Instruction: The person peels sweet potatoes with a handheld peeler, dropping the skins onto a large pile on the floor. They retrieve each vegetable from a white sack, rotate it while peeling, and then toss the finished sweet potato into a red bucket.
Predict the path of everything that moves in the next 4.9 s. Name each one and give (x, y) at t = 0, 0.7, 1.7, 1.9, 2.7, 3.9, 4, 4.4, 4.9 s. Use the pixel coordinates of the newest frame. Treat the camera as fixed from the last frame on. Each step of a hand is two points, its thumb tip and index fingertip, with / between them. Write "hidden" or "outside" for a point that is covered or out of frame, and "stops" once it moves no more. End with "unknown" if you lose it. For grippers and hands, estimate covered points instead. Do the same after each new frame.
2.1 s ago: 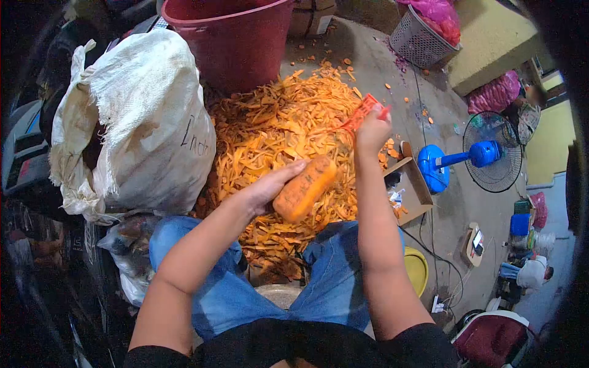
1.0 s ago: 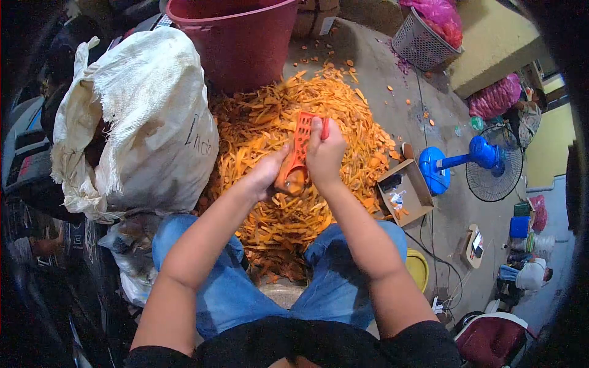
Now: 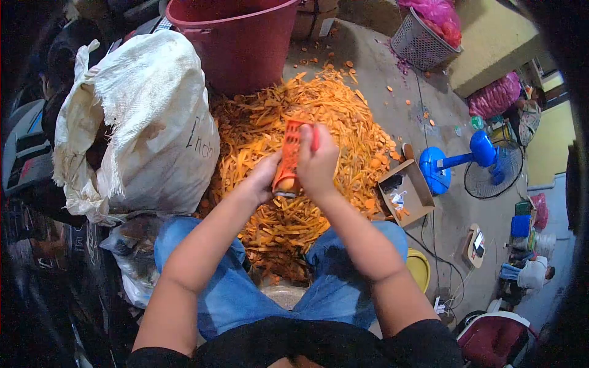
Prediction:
orange sweet potato: (287, 182) (290, 183) (289, 172) (295, 183) (286, 167) (292, 177) (295, 177) (324, 206) (285, 165)
orange-red plastic peeler: (290, 155) (293, 154) (315, 137) (312, 138) (305, 142) (299, 150) (302, 148) (344, 134) (311, 135)
small knife with pink-red handle: (316, 133) (318, 130) (356, 113) (341, 121) (345, 115) (328, 125) (330, 125) (341, 117) (354, 108)
left hand: (285, 148)/(301, 156) (290, 146)/(304, 155) (284, 146)/(302, 155) (292, 153)/(308, 165) (283, 143)/(304, 150) (285, 148)/(305, 152) (290, 152)/(308, 158) (318, 176)/(331, 187) (277, 144)/(299, 149)
right hand: (313, 124)/(313, 132) (313, 125)/(315, 134) (341, 113)/(334, 125) (329, 115)/(328, 126) (328, 115)/(322, 128) (318, 123)/(315, 135) (321, 121)/(319, 133) (359, 120)/(356, 127) (334, 109)/(326, 122)

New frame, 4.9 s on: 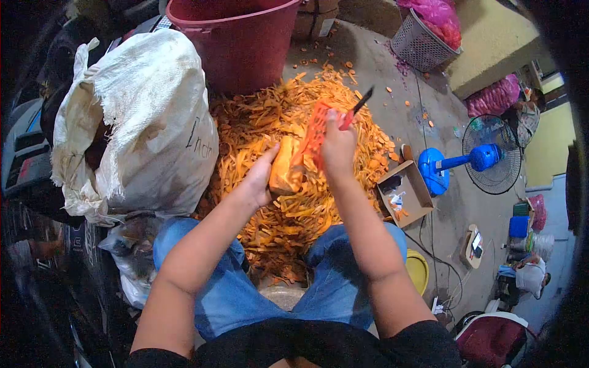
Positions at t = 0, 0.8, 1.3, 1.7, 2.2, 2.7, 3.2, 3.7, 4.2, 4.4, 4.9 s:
orange sweet potato: (286, 167) (309, 199) (290, 155) (277, 151) (278, 158) (276, 154) (283, 165) (289, 181) (295, 180) (311, 198) (297, 180)
orange-red plastic peeler: (313, 136) (351, 136) (330, 137) (302, 180) (300, 177) (301, 175) (313, 133) (291, 154) (302, 143) (353, 125) (310, 138)
small knife with pink-red handle: (355, 109) (351, 113) (349, 116) (296, 149) (300, 151) (307, 152) (352, 108) (318, 119) (329, 122) (383, 115) (337, 122)
left hand: (278, 145)/(300, 150) (304, 171)/(317, 181) (298, 171)/(293, 149) (286, 167)/(281, 146) (287, 172)/(275, 146) (279, 148)/(281, 138) (273, 144)/(294, 149) (285, 152)/(303, 154) (286, 152)/(308, 159) (300, 168)/(318, 181) (287, 153)/(307, 162)
right hand: (336, 111)/(327, 124) (364, 123)/(358, 132) (344, 113)/(343, 122) (312, 164)/(316, 161) (305, 162)/(305, 159) (304, 159)/(310, 161) (330, 108)/(323, 124) (302, 121)/(301, 132) (323, 115)/(321, 125) (368, 111)/(360, 121) (329, 115)/(326, 127)

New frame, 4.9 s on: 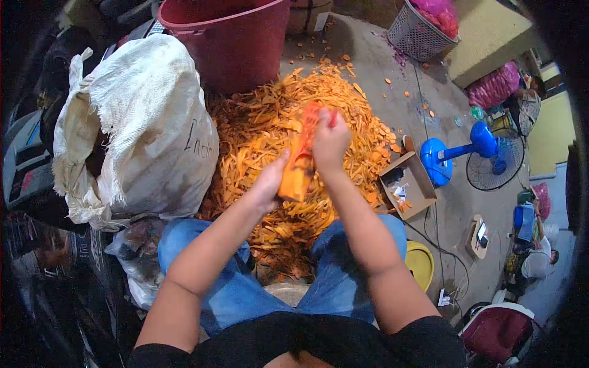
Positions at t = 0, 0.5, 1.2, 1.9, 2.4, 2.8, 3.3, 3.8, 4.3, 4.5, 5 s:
orange sweet potato: (295, 177) (284, 163) (302, 179) (278, 155) (265, 153) (260, 149) (264, 150) (301, 193) (262, 145) (264, 155) (265, 152)
orange-red plastic peeler: (306, 134) (311, 130) (345, 126) (318, 129) (293, 162) (296, 177) (316, 165) (330, 157) (305, 169) (302, 176) (306, 196)
small knife with pink-red handle: (333, 117) (351, 105) (380, 110) (352, 104) (298, 134) (279, 153) (280, 165) (337, 137) (306, 139) (295, 147) (284, 166)
left hand: (284, 151)/(305, 159) (275, 144)/(298, 151) (295, 157)/(317, 171) (268, 132)/(290, 141) (256, 131)/(274, 138) (248, 130)/(268, 134) (251, 133)/(272, 138) (290, 168)/(309, 180) (272, 147)/(267, 133) (262, 138)/(275, 142) (252, 131)/(276, 141)
right hand: (324, 110)/(323, 122) (334, 105)/(326, 120) (361, 111)/(354, 120) (333, 105)/(329, 116) (299, 144)/(303, 141) (293, 158)/(298, 152) (291, 163)/(296, 159) (329, 146)/(333, 151) (309, 151)/(312, 151) (303, 157)/(312, 155) (297, 169)/(301, 163)

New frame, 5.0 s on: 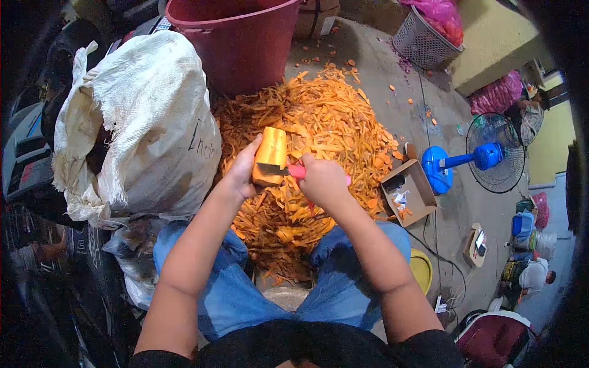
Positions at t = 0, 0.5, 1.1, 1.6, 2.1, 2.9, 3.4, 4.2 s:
orange sweet potato: (271, 156) (277, 164) (273, 158) (301, 192) (271, 157) (275, 149) (294, 151) (278, 146)
orange-red plastic peeler: (310, 201) (312, 193) (302, 188) (326, 177) (298, 187) (302, 183) (306, 181) (306, 190)
small knife with pink-red handle: (289, 171) (299, 159) (288, 164) (323, 143) (287, 163) (307, 155) (322, 133) (289, 159)
left hand: (258, 134)/(282, 145) (270, 144)/(292, 157) (263, 140)/(284, 149) (293, 165)/(314, 179) (259, 138)/(280, 144) (275, 140)/(283, 137) (289, 154)/(286, 135) (289, 166)/(286, 157)
right hand: (302, 174)/(307, 168) (315, 159)/(318, 155) (295, 168)/(307, 167) (326, 157)/(330, 160) (292, 167)/(305, 166) (303, 164)/(306, 164) (307, 148)/(300, 143) (302, 164)/(308, 158)

